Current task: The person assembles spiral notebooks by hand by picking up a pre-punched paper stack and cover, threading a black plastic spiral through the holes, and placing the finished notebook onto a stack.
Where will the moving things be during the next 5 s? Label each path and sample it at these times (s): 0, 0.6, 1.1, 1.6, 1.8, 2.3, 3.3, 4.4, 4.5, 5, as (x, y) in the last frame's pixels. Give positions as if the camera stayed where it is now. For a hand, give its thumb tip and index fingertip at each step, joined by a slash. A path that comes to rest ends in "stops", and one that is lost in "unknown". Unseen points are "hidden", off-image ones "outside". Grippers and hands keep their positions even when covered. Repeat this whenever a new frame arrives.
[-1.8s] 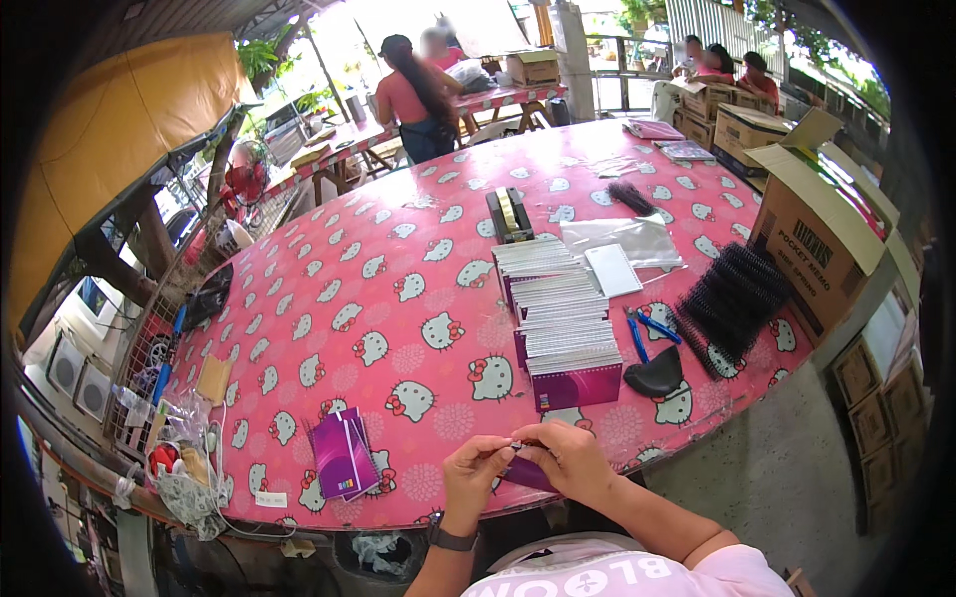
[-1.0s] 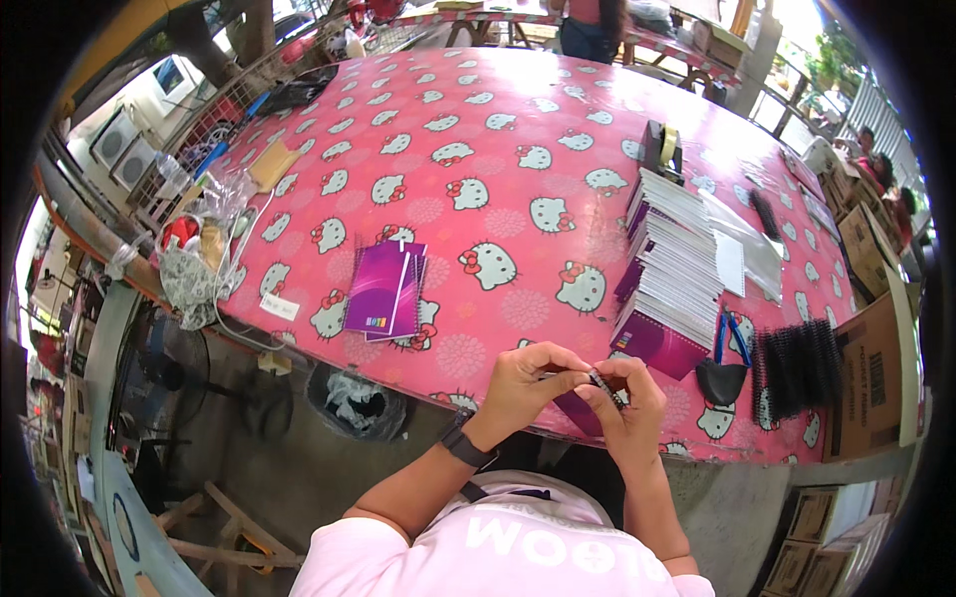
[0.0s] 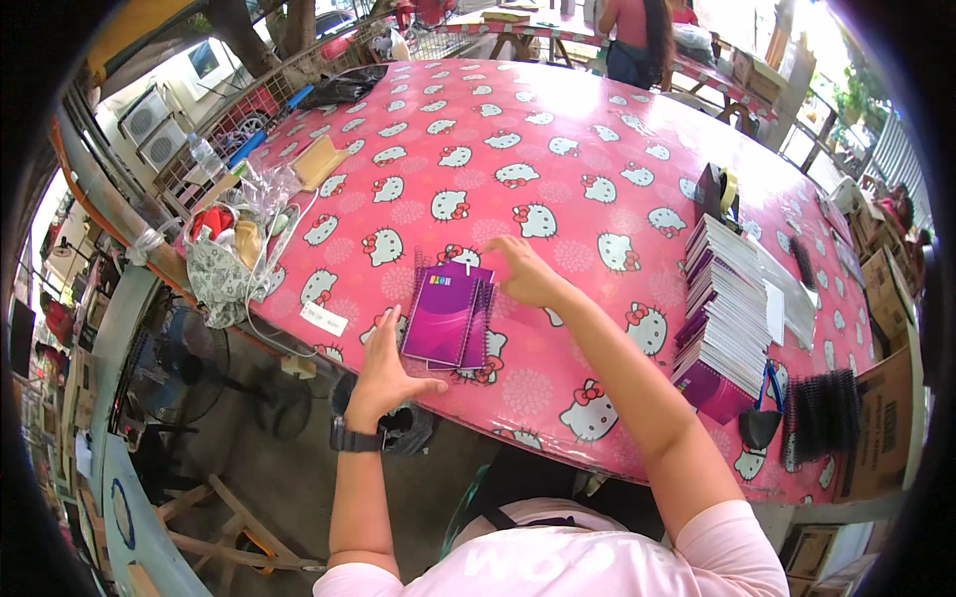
purple spiral notebook: (442, 315) (449, 299) (455, 300) (469, 306) (469, 303) (480, 292) stops
small stack of purple spiral notebooks: (469, 328) (459, 313) (461, 316) (474, 318) (474, 315) (483, 307) (498, 304) stops
purple punched notebook: (713, 393) (713, 393) (713, 393) (713, 393) (713, 393) (713, 393) (700, 371) (659, 420) stops
black plastic spiral coil: hidden hidden hidden hidden hidden hidden hidden (779, 400) (780, 400) (729, 431)
left hand: (437, 382)/(390, 308) (427, 333)/(421, 287) (427, 333)/(421, 295) (424, 338)/(421, 315) (437, 335)/(431, 309) (450, 336)/(441, 305) (639, 371)/(646, 326) (648, 421)/(669, 414) (649, 421)/(669, 414) (669, 422)/(683, 413)
right hand: (489, 288)/(478, 256) (488, 294)/(468, 261) (494, 292)/(479, 265) (516, 285)/(514, 274) (512, 282)/(503, 272) (512, 278)/(506, 265) (712, 390)/(722, 379) (776, 407)/(784, 398) (779, 405)/(786, 397) (725, 433)/(728, 409)

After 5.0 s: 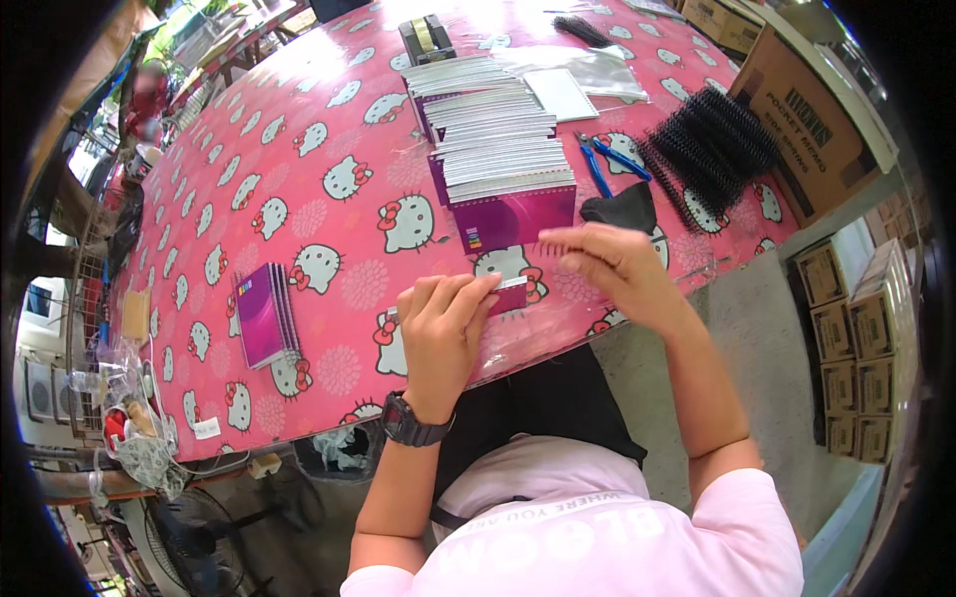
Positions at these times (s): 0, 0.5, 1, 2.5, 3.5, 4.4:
purple punched notebook: (471, 301) (473, 307) (459, 313) (464, 331) stops
black plastic spiral coil: (575, 254) (576, 285) (558, 292) (566, 341) (516, 330) (483, 305)
black rubber pad: (621, 209) (621, 209) (621, 209) (523, 316) (476, 285) (576, 265)
left hand: (490, 296)/(493, 278) (492, 302)/(495, 287) (522, 306)/(518, 285) (490, 339)/(455, 278) (461, 334)/(420, 313) (421, 328)/(405, 318)
right hand: (571, 259)/(552, 232) (555, 291)/(538, 280) (545, 298)/(524, 270) (525, 321)/(511, 301) (462, 305)/(471, 287) (577, 279)/(591, 237)

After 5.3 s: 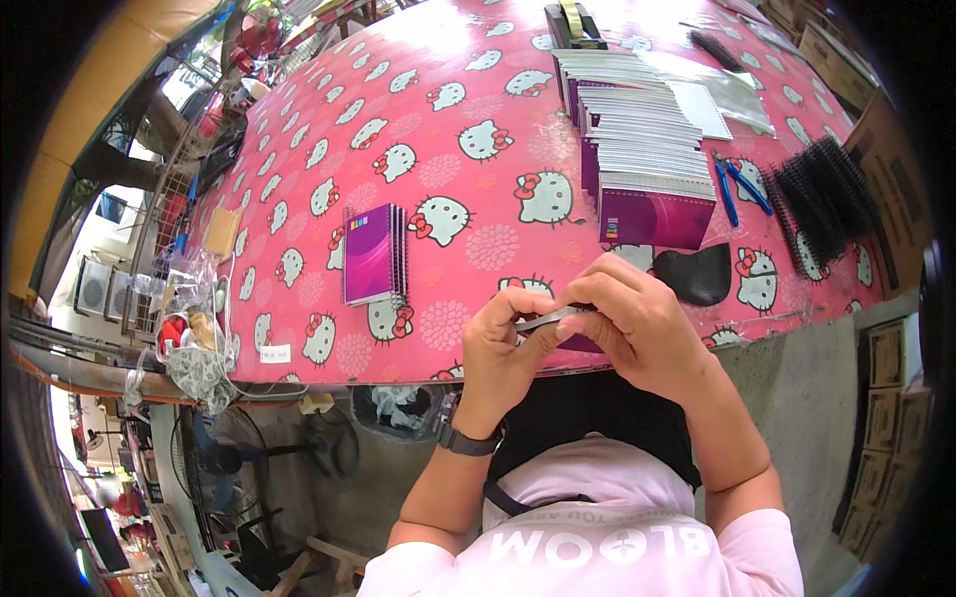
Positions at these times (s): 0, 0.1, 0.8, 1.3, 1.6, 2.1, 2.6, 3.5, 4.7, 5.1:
purple punched notebook: (569, 327) (563, 325) (368, 250) stops
purple punched notebook: (656, 218) (656, 218) (656, 218) (656, 218) (640, 197) (597, 292) (582, 293) (585, 293) (560, 317) (558, 317)
black plastic spiral coil: (571, 309) (563, 305) (342, 248) (345, 245) hidden hidden hidden hidden hidden hidden
black plastic spiral coil: hidden hidden hidden hidden hidden hidden (784, 212) (682, 289) (678, 315) (672, 357)
black rubber pad: (695, 275) (695, 275) (690, 277) (774, 250) (774, 250) (774, 250) (774, 250) (774, 250) (749, 244) (672, 327)
left hand: (568, 325)/(551, 305) (558, 322)/(540, 304) (359, 281)/(333, 280) (387, 269)/(358, 255) (526, 250)/(471, 196) (585, 290)/(612, 268) (587, 302)/(611, 280) (598, 294)/(606, 276) (621, 327)/(613, 309) (593, 339)/(584, 321)
right hand: (563, 332)/(571, 304) (558, 330)/(557, 295) (692, 301)/(699, 272) (703, 221)/(716, 191) (674, 202)/(682, 186) (757, 200)/(759, 193) (794, 201)/(797, 187) (657, 299)/(653, 277) (714, 255)/(736, 237) (670, 328)/(641, 320)

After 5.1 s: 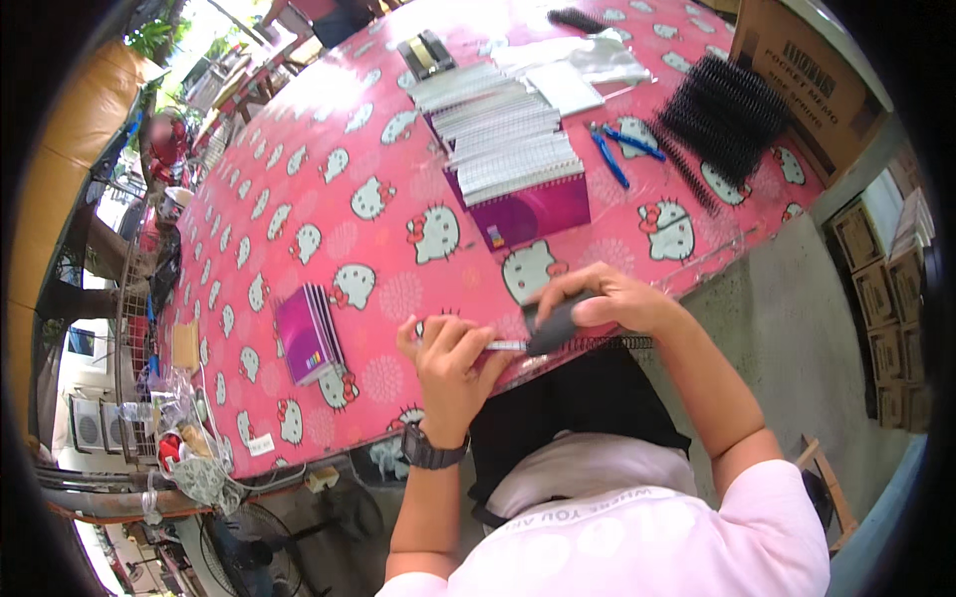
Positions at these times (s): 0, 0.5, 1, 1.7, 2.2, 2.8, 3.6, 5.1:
purple punched notebook: (475, 342) (475, 346) (484, 354) (486, 349) (494, 337) (468, 347) (454, 369) (292, 338)
black plastic spiral coil: (590, 343) (569, 345) (540, 356) (507, 352) (513, 326) (454, 327) (435, 346) (310, 330)
black rubber pad: (554, 324) (524, 312) (493, 329) (473, 317) (506, 292) (501, 274) stops
left hand: (511, 352)/(493, 339) (513, 351)/(464, 300) (491, 355)/(437, 342) (492, 356)/(438, 341) (471, 337)/(442, 326) (438, 335)/(429, 325) (436, 343)/(427, 337) (474, 280)/(441, 231)
right hand: (567, 320)/(546, 319) (525, 325)/(526, 305) (503, 333)/(498, 314) (478, 328)/(485, 314) (506, 311)/(501, 259) (458, 335)/(450, 310) (440, 357)/(442, 332) (524, 200)/(518, 180)

